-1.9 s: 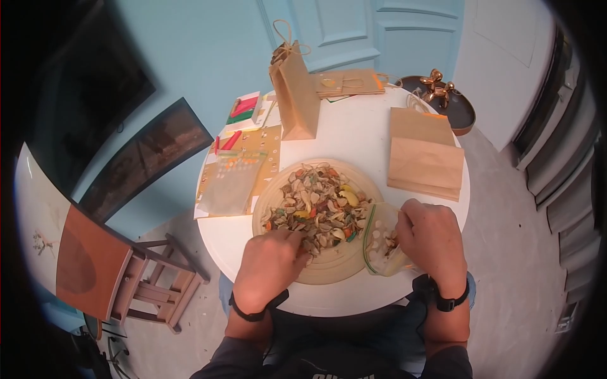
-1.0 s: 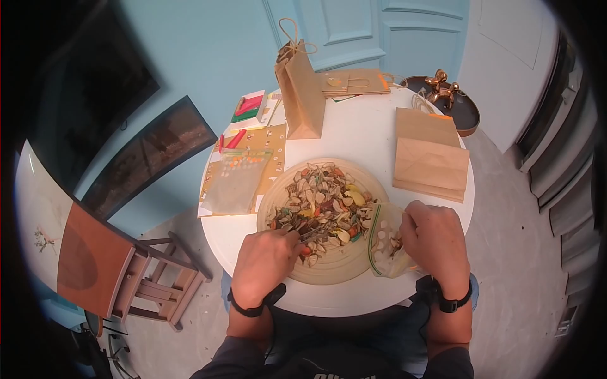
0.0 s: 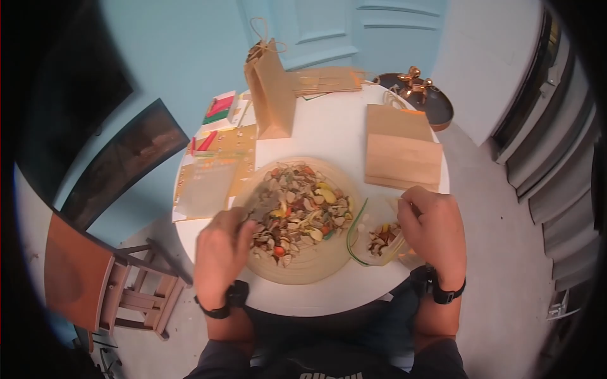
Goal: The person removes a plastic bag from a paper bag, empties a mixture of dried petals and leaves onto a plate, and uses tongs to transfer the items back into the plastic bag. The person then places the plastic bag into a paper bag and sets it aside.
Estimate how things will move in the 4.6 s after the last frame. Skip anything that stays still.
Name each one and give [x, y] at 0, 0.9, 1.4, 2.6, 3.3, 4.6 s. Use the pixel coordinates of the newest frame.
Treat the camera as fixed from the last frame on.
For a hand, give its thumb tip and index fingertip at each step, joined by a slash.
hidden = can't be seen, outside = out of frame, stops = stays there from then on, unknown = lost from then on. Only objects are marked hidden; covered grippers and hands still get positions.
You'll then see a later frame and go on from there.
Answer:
metal tongs: [254, 208] [247, 193] [260, 198] [321, 232] [230, 202] [247, 244]
clear zip bag with green seal: [378, 232] [378, 219] [376, 223] [371, 234] [365, 230] [349, 227]
left hand: [249, 224]/[241, 215] [241, 204]/[232, 206] [260, 212]/[250, 207] [310, 248]/[304, 232] [224, 218]/[212, 217] [241, 257]/[234, 247]
right hand: [405, 204]/[407, 204] [410, 190]/[412, 195] [406, 194]/[408, 199] [386, 204]/[392, 214] [387, 203]/[393, 212] [367, 200]/[370, 206]

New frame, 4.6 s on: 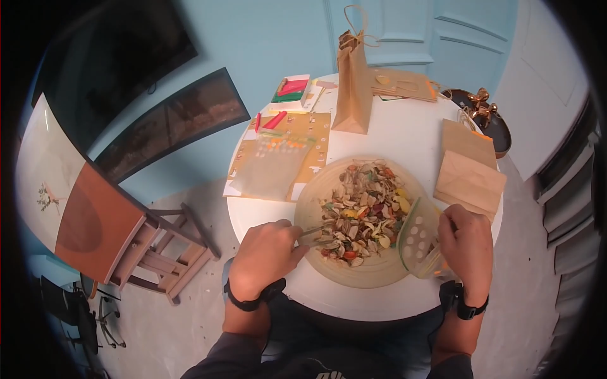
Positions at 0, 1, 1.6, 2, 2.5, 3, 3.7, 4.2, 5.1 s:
metal tongs: [312, 237] [334, 235] [333, 232] [331, 230] [351, 224] [352, 226] [327, 235] [331, 228] [329, 202]
left hand: [303, 249]/[297, 237] [325, 250]/[312, 243] [326, 247]/[314, 240] [321, 243]/[311, 239] [339, 239]/[333, 231] [342, 244]/[336, 225] [322, 247]/[311, 243] [320, 238]/[311, 237] [323, 215]/[310, 210]
right hand: [446, 217]/[447, 223] [449, 221]/[452, 230] [452, 224]/[456, 233] [451, 224]/[455, 233] [445, 223]/[450, 232] [450, 225]/[455, 235] [445, 225]/[449, 234] [446, 226]/[451, 236] [450, 227]/[455, 238]

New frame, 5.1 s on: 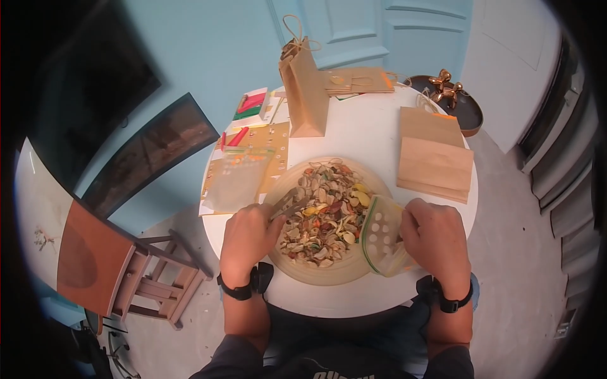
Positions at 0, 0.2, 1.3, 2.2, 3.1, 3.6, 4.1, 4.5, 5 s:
metal tongs: [287, 207] [291, 216] [289, 227] [348, 242] [316, 235] [310, 225] [324, 237] [318, 241] [307, 232]
left hand: [283, 220]/[271, 217] [288, 224]/[276, 227] [282, 239]/[274, 235] [339, 258]/[335, 239] [306, 246]/[297, 241] [296, 240]/[289, 238] [319, 256]/[309, 241] [314, 251]/[303, 244] [301, 246]/[292, 239]

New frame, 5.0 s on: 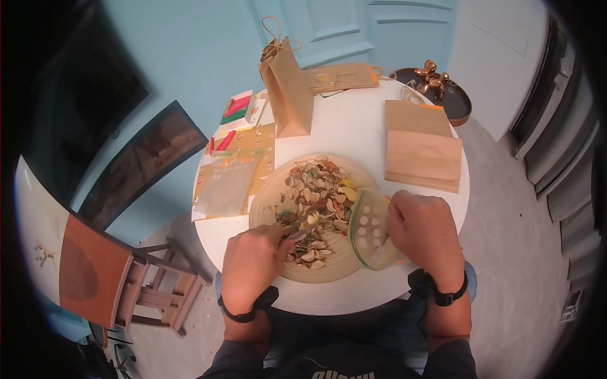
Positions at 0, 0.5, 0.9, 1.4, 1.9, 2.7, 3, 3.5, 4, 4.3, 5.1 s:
metal tongs: [295, 230] [293, 235] [279, 250] [279, 246] [269, 223] [286, 224] [282, 224] [326, 234] [276, 201] [282, 198] [290, 212]
left hand: [290, 244]/[280, 239] [298, 248]/[286, 228] [284, 268]/[274, 251] [280, 254]/[270, 247] [269, 240]/[256, 237] [280, 238]/[270, 238] [276, 237]/[268, 235] [311, 252]/[303, 235] [269, 215]/[257, 219] [279, 208]/[269, 211] [294, 221]/[281, 218]

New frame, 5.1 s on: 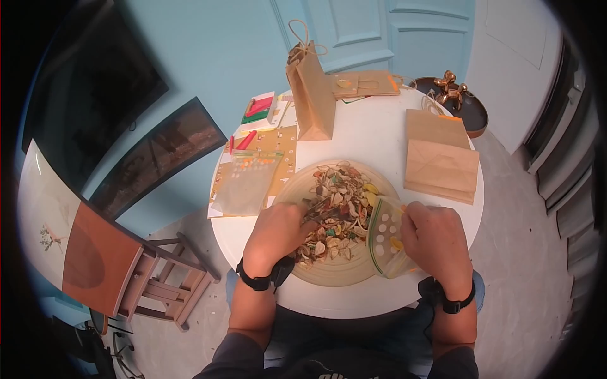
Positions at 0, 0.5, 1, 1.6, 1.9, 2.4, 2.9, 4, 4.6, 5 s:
metal tongs: [311, 215] [308, 217] [339, 233] [289, 262] [296, 237] [291, 241] [297, 239] [315, 241] [305, 239] [309, 236]
left hand: [314, 224]/[301, 221] [306, 224]/[296, 224] [332, 246]/[327, 238] [291, 275]/[288, 255] [297, 247]/[292, 228] [284, 253]/[277, 243] [286, 253]/[279, 242] [317, 257]/[309, 236] [302, 251]/[291, 243] [301, 247]/[293, 243]

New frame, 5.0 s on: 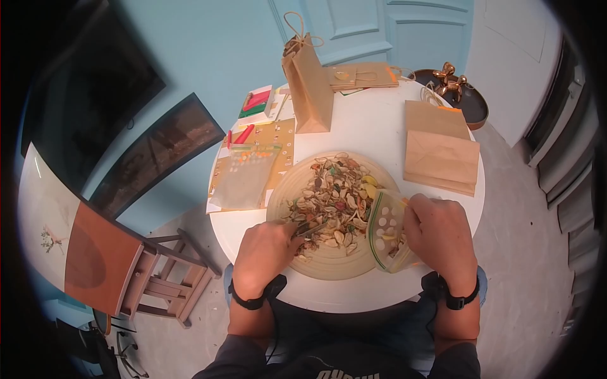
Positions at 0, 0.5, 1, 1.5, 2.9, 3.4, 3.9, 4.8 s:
metal tongs: [307, 229] [314, 226] [332, 226] [310, 222] [348, 242] [308, 234] [316, 230] [333, 237]
left hand: [299, 240]/[292, 236] [303, 240]/[298, 237] [324, 248]/[318, 232] [301, 232]/[290, 234] [338, 257]/[334, 238] [310, 249]/[300, 235] [311, 241]/[301, 235] [326, 254]/[321, 230]

